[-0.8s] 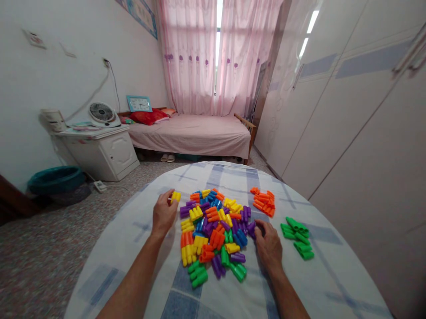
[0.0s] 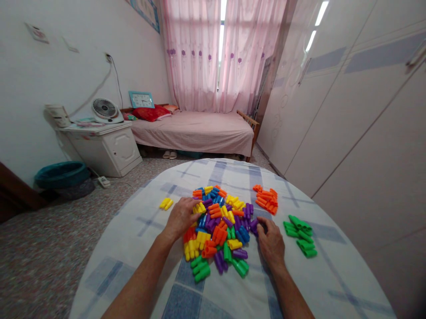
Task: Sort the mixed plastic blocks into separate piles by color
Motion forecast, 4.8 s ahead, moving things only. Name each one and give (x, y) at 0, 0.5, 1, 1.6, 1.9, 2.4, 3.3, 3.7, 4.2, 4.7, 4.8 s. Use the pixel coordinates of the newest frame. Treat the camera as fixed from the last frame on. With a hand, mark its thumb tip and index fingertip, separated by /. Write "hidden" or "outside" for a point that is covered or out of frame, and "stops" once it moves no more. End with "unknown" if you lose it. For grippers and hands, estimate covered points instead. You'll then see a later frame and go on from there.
yellow plastic block: (199, 208) (194, 211) (184, 207) (173, 201) stops
yellow plastic block: (190, 221) (190, 221) (190, 221) (190, 221) (190, 221) (189, 221) (174, 193) (176, 197) stops
yellow plastic block: (203, 239) (203, 239) (203, 239) (203, 239) (203, 239) (203, 239) (203, 239) (203, 239) (203, 242) (181, 210) (174, 207)
left hand: (198, 214)/(203, 203) (196, 215)/(201, 207) (174, 197)/(180, 190) (177, 199)/(176, 196) (179, 196)/(179, 191) (190, 224)/(191, 215) (178, 194)/(174, 189) (182, 197)/(181, 192) (202, 251)/(204, 233) (181, 218)/(180, 206) (175, 215)/(173, 204)

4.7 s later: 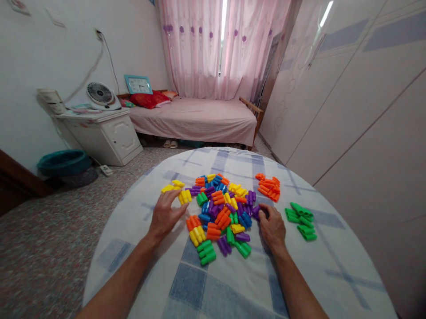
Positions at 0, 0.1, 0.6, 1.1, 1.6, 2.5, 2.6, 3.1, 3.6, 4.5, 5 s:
yellow plastic block: (184, 197) (177, 194) (169, 200) stops
orange plastic block: (193, 222) (193, 222) (192, 224) (198, 224) (202, 224) (233, 208) (240, 204) (273, 179) hidden hidden hidden
group of orange blocks: (269, 187) (269, 187) (269, 187) (269, 187) (269, 187) (269, 187) (269, 187) (269, 187) (269, 187) (255, 182) (265, 186)
left hand: (185, 204)/(183, 193) (179, 201)/(176, 191) (187, 227)/(198, 216) (192, 212)/(195, 213) (198, 226)/(197, 220) (225, 211)/(227, 203) (220, 206)/(221, 198) (191, 189)/(194, 185) (194, 189)/(197, 187) stops
right hand: (262, 211)/(259, 206) (262, 211)/(259, 206) (262, 211)/(259, 206) (262, 211)/(259, 206) (262, 211)/(259, 206) (237, 214)/(237, 210) (244, 210)/(244, 206) (273, 181)/(272, 179) (261, 187)/(258, 183) (256, 177)/(255, 176) (250, 199)/(253, 193)

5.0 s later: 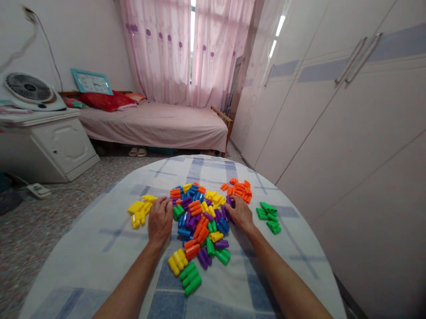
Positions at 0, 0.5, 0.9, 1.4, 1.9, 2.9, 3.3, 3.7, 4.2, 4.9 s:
group of orange blocks: (239, 190) (239, 190) (239, 190) (236, 188) (227, 181) (222, 177) stops
group of green blocks: (269, 216) (269, 216) (269, 216) (269, 216) (269, 216) (269, 216) (262, 208) (251, 201) stops
purple plastic block: (230, 204) (262, 231) (267, 240) hidden hidden (267, 243) stops
purple plastic block: (234, 218) (234, 218) (234, 218) (234, 218) (234, 218) (234, 218) (234, 218) (234, 218) (234, 218) (267, 221)
right hand: (227, 204)/(228, 198) (263, 236)/(258, 222) (270, 232)/(273, 219) (240, 188)/(248, 183) (227, 179)/(235, 176) (241, 187)/(245, 179) (256, 209)/(265, 199) (249, 198)/(254, 191) (257, 234)/(254, 227) (264, 225)/(260, 213)

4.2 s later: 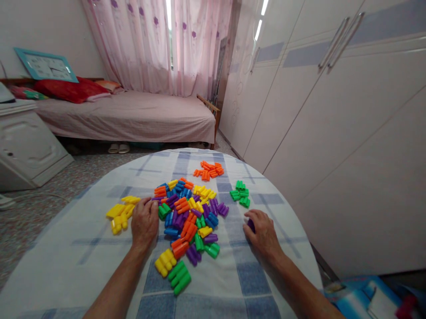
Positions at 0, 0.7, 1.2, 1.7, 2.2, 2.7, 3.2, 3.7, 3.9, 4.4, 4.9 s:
purple plastic block: (223, 210) (254, 210) (253, 222) stops
purple plastic block: (214, 206) (214, 206) (214, 206) (218, 212) (262, 210) (259, 214) stops
purple plastic block: (206, 211) (206, 211) (206, 211) (206, 211) (206, 211) (206, 211) (212, 207) (265, 224) stops
blue plastic block: (212, 221) (212, 221) (212, 221) (215, 221) (216, 220) (216, 220) (218, 219) (222, 220) stops
left hand: (155, 202)/(159, 202) (155, 202)/(158, 203) (155, 202)/(158, 203) (155, 202)/(159, 203) (156, 202)/(159, 203) (155, 202)/(159, 203) (155, 202)/(159, 203) (155, 202)/(158, 202) (155, 202)/(158, 200) (169, 210)/(173, 203) (181, 211)/(182, 203)
right hand: (245, 223)/(243, 217) (252, 214)/(247, 203) (232, 215)/(226, 204) (222, 216)/(218, 210) (263, 213)/(263, 209) (231, 207)/(230, 204) (217, 205)/(216, 205) (270, 221)/(268, 222) (267, 218)/(265, 215) (230, 208)/(226, 204) (227, 208)/(223, 205)

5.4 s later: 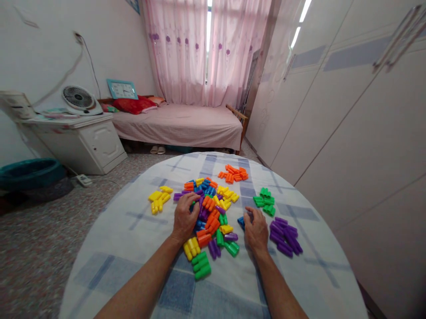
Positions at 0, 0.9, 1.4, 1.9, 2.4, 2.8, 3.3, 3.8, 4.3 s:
green plastic block: (193, 206) (209, 198) stops
orange plastic block: (209, 204) (209, 204) (210, 204) (212, 203) (239, 182) stops
orange plastic block: (189, 186) (189, 186) (189, 186) (189, 186) (189, 186) (189, 186) (189, 186) (190, 184) (170, 188)
left hand: (197, 203)/(200, 198) (206, 210)/(206, 203) (205, 208)/(206, 203) (205, 207)/(206, 203) (201, 204)/(204, 203) (196, 201)/(199, 197) (184, 187)/(185, 183) (191, 186)/(189, 182) (176, 191)/(174, 184)
right hand: (248, 214)/(246, 209) (232, 210)/(231, 202) (219, 201)/(216, 199) (210, 207)/(211, 201) (238, 179)/(239, 177) (244, 200)/(244, 195) (244, 208)/(243, 203) (242, 210)/(242, 203) (241, 211)/(242, 203)

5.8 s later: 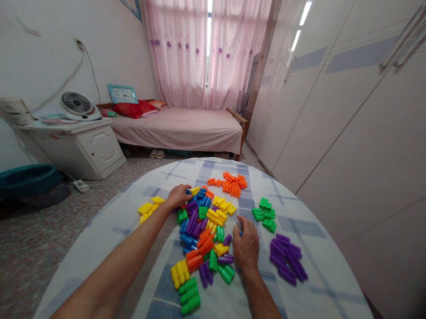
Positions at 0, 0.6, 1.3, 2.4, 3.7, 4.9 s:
yellow plastic block: (145, 208) (145, 208) (145, 208) (145, 208) (161, 193) (154, 192)
yellow plastic block: (155, 209) (155, 209) (155, 209) (155, 209) (165, 196) (165, 193)
yellow plastic block: (158, 200) (158, 200) (158, 200) (158, 200) (172, 191) (171, 191)
yellow plastic block: (146, 218) (146, 218) (146, 218) (146, 218) (160, 198) (160, 196)
blue plastic block: (188, 192) (176, 201) (149, 262) stops
blue plastic block: (198, 199) (198, 199) (192, 208) (141, 250) stops
left hand: (190, 197)/(191, 188) (175, 200)/(175, 197) (194, 199)/(196, 193) (142, 241)/(147, 229) (164, 200)/(161, 188) (177, 210)/(179, 198)

